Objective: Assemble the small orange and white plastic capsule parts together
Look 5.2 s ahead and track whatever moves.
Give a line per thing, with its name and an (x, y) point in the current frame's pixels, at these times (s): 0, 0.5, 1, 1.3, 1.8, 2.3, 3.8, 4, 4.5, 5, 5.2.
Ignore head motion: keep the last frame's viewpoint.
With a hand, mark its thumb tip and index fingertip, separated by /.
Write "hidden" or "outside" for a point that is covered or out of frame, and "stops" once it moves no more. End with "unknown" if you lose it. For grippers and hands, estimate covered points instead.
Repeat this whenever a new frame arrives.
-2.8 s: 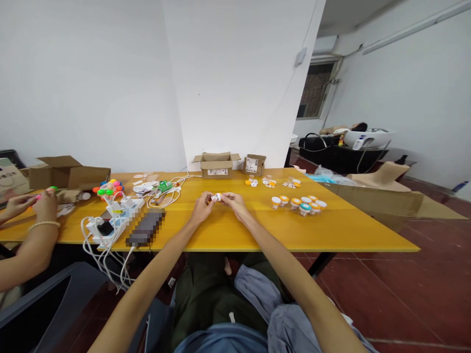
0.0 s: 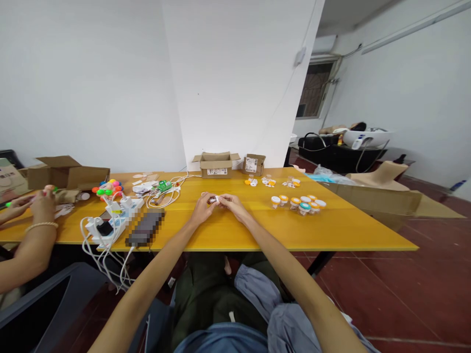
left hand: (218, 203)/(218, 199) (219, 203)/(218, 197) (219, 203)/(218, 200) (219, 204)/(218, 197) (219, 203)/(217, 201) (218, 205)/(217, 197) (219, 204)/(217, 201) (219, 204)/(217, 201) (209, 199)/(207, 188) (206, 203)/(209, 196) (208, 203)/(209, 197)
right hand: (217, 199)/(215, 201) (216, 199)/(214, 199) (216, 201)/(215, 199) (216, 200)/(215, 199) (216, 201)/(216, 199) (216, 200)/(215, 199) (216, 201)/(216, 200) (216, 200)/(215, 199) (221, 192)/(223, 191) stops

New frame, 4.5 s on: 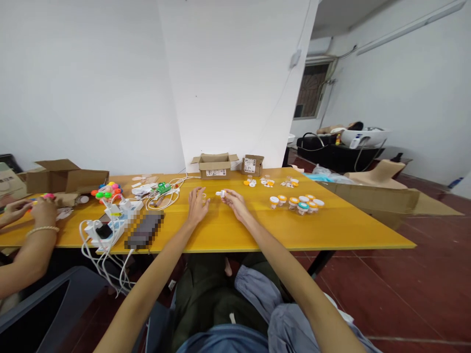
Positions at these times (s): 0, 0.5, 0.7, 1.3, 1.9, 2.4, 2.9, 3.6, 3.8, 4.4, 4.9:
left hand: (208, 200)/(207, 189) (205, 204)/(208, 197) (208, 205)/(208, 198) (211, 204)/(212, 198) stops
right hand: (220, 193)/(222, 192) (219, 195)/(221, 194) (218, 196)/(220, 194) (216, 197)/(218, 195) (214, 200)/(215, 197) stops

